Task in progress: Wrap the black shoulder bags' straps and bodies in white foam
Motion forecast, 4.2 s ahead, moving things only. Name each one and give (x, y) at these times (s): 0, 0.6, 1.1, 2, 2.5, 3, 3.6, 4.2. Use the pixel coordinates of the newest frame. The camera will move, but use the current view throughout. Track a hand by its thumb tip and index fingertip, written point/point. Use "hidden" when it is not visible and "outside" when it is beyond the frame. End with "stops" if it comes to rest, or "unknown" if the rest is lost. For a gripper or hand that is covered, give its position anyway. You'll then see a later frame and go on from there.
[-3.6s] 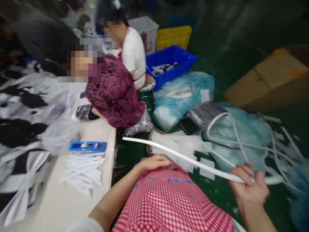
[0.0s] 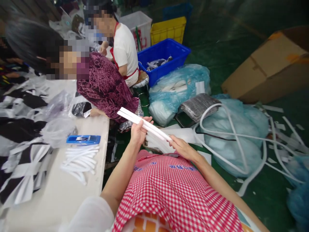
long white foam rod: (162, 133) (168, 137) (203, 152) (220, 171) (239, 179) (243, 154) (287, 139) (244, 143)
bundle of short white foam sticks: (139, 124) (146, 125) (173, 135) (193, 133) (184, 126) (195, 128) (213, 134) (196, 114)
left hand: (144, 120)/(142, 119) (154, 123)/(151, 121) (179, 133)/(176, 130) (203, 132)/(201, 128) (191, 118)/(188, 116) (209, 130)/(203, 127) (231, 140)/(223, 132) (205, 110)/(198, 106)
right hand: (170, 141)/(171, 145) (173, 142)/(174, 145) (206, 122)/(200, 125) (209, 118)/(199, 116) (200, 147)/(201, 151) (259, 134)/(249, 137) (247, 110)/(234, 112) (212, 137)/(205, 138)

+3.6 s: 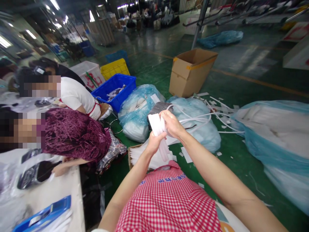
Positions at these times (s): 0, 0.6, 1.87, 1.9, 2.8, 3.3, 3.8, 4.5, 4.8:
long white foam rod: (186, 121) (182, 131) (192, 109) (192, 109) (185, 111) (192, 106) (174, 113) (184, 113) (185, 106)
bundle of short white foam sticks: (159, 135) (141, 127) (162, 127) (160, 126) (131, 130) (156, 127) (129, 125) (123, 131) (149, 130)
left hand: (169, 134)/(166, 131) (143, 122)/(141, 121) (168, 126)/(165, 119) (165, 125)/(164, 120) (136, 125)/(134, 125) (163, 124)/(154, 109) (133, 123)/(131, 114) (128, 126)/(126, 119) (154, 125)/(152, 117)
right hand: (161, 113)/(160, 116) (164, 137)/(163, 140) (164, 107)/(161, 112) (165, 109)/(161, 114) (176, 114)/(177, 118) (155, 99)/(154, 105) (160, 121)/(157, 126) (169, 118)/(172, 122) (159, 101)/(157, 105)

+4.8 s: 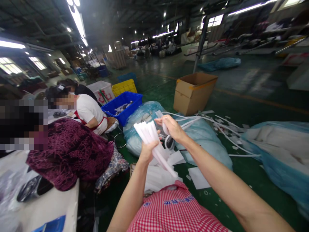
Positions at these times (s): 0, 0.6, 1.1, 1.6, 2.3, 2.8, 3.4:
long white foam rod: (187, 124) (187, 127) (182, 133) (182, 134) (184, 127) (182, 132) (180, 131)
bundle of short white foam sticks: (154, 145) (152, 142) (126, 140) (134, 144) (159, 143) (154, 147) (135, 146)
left hand: (159, 141)/(157, 132) (156, 138)/(152, 129) (127, 137)/(128, 131) (132, 140)/(135, 137) (166, 139)/(160, 130) (159, 143)/(152, 131) (134, 142)/(134, 133)
right hand: (164, 119)/(162, 122) (152, 117)/(149, 121) (160, 142)/(155, 139) (161, 138)/(163, 142) (160, 116)/(159, 119) (147, 123)/(146, 127) (158, 140)/(155, 143)

